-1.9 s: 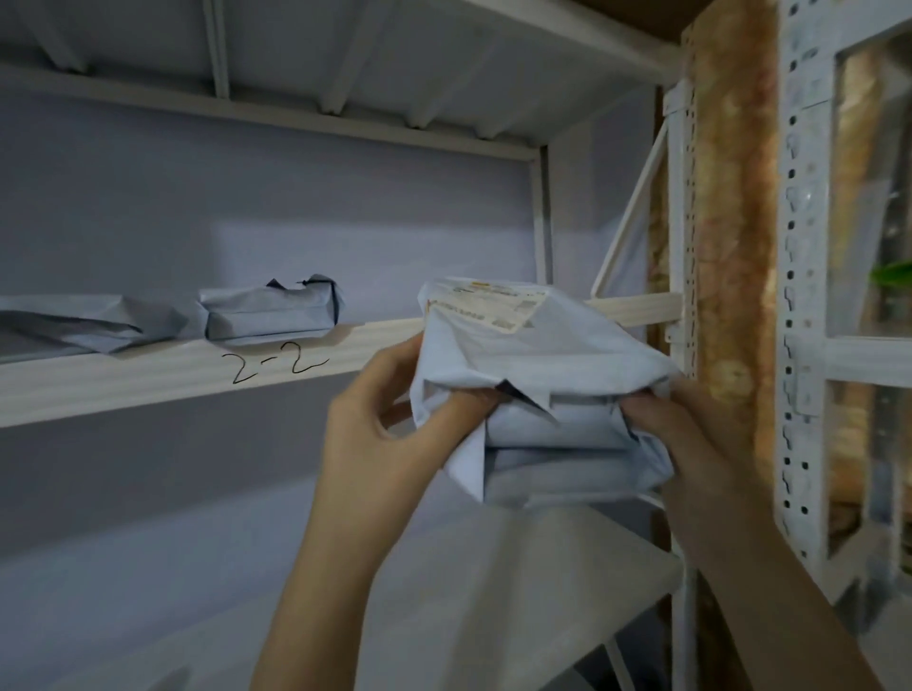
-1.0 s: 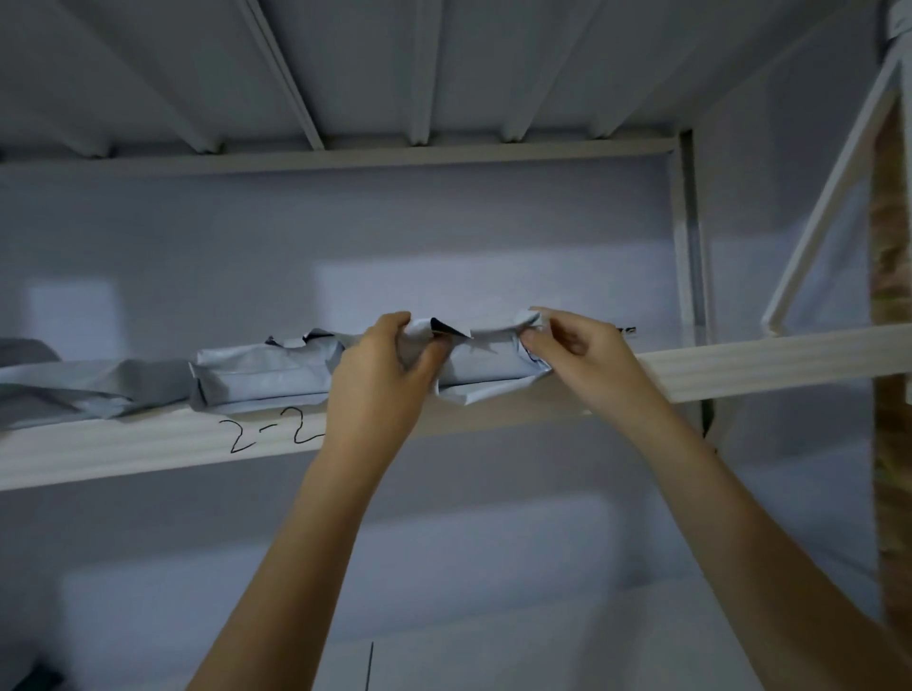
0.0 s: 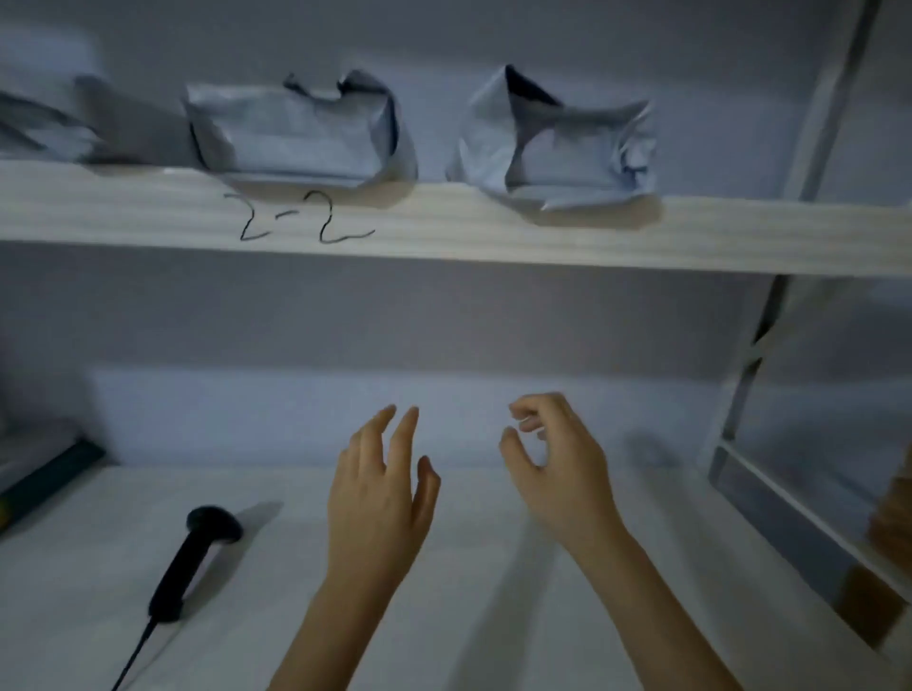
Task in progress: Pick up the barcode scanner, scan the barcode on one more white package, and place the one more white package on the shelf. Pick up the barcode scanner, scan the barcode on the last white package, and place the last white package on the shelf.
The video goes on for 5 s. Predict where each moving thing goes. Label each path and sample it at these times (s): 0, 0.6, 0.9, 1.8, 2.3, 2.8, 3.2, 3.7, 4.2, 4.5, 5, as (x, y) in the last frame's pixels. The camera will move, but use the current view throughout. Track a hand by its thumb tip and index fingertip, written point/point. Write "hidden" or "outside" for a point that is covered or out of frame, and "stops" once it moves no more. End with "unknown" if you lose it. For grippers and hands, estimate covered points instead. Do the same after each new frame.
long white package with yellow fragile sticker: (31, 452) (31, 452) (31, 452) (31, 452) outside outside outside (24, 531) (38, 543) (31, 534) (70, 521)
black corded barcode scanner: (192, 556) (192, 556) (158, 557) (179, 551) (179, 551) (179, 551) (179, 551) (173, 537) (227, 557) (190, 538) (48, 538)
left hand: (427, 457)/(412, 411) (170, 607)/(134, 568) (16, 623)/outside outside outside outside outside (10, 556)/(31, 537) (12, 567)/(36, 545) (17, 559)/(34, 538) (55, 556)/(70, 533)
right hand: (505, 424)/(508, 409) (237, 580)/(269, 532) (105, 596)/(156, 552) outside/(21, 528) outside outside outside (95, 537)/(118, 532) (172, 556)/(186, 565) (129, 528)/(142, 527) outside

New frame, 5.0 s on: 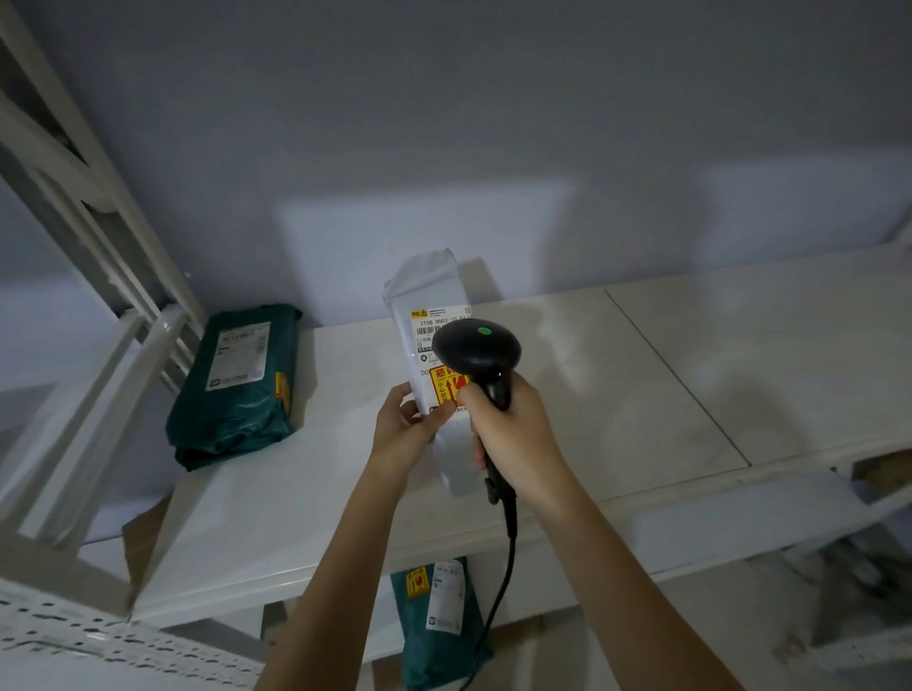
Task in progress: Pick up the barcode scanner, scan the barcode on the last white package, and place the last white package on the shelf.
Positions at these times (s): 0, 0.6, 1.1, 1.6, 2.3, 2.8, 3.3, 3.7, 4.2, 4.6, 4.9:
long white package with yellow fragile sticker: (439, 373) (443, 378) (403, 418) (458, 420) outside outside outside hidden outside outside outside
black corded barcode scanner: (489, 388) (497, 393) (524, 395) stops
left hand: (452, 408)/(431, 386) (456, 412)/(433, 391) (407, 440)/(384, 429) (450, 432)/(434, 421) outside outside outside unknown
right hand: (461, 386)/(467, 404) (472, 393)/(477, 410) (501, 379)/(514, 387) (546, 370)/(557, 362) outside outside outside unknown

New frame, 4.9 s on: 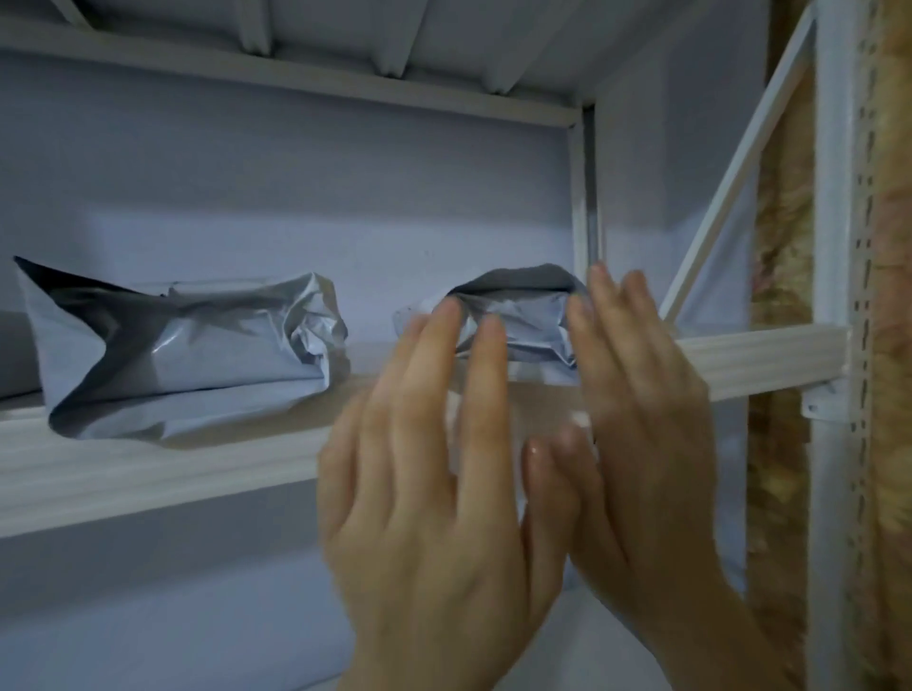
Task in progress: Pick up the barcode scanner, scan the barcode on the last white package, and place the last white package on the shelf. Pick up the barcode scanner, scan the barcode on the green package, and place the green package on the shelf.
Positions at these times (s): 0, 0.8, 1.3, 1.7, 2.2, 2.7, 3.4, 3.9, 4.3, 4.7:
left hand: (517, 420)/(481, 322) (364, 597)/(369, 543) outside outside unknown
right hand: (573, 392)/(583, 289) (426, 566)/(400, 539) outside outside outside outside outside outside outside outside

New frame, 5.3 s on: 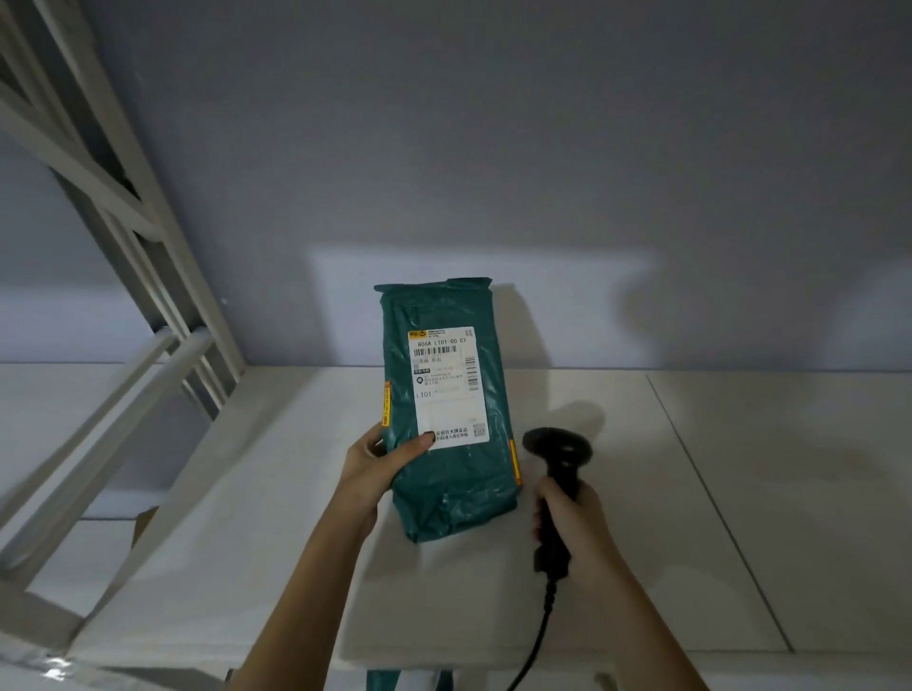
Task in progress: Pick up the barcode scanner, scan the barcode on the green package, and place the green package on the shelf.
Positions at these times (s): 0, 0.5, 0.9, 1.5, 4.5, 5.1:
green plastic mailer package: (447, 406) (484, 403) (482, 404) (449, 421) hidden hidden
black corded barcode scanner: (557, 487) (534, 419) (533, 424) (554, 463) hidden hidden
left hand: (431, 440)/(419, 422) (478, 439)/(462, 417) (474, 441)/(461, 417) (433, 435)/(427, 426) unknown
right hand: (536, 485)/(535, 491) (505, 438)/(515, 437) (504, 446)/(514, 447) (540, 451)/(545, 470) unknown

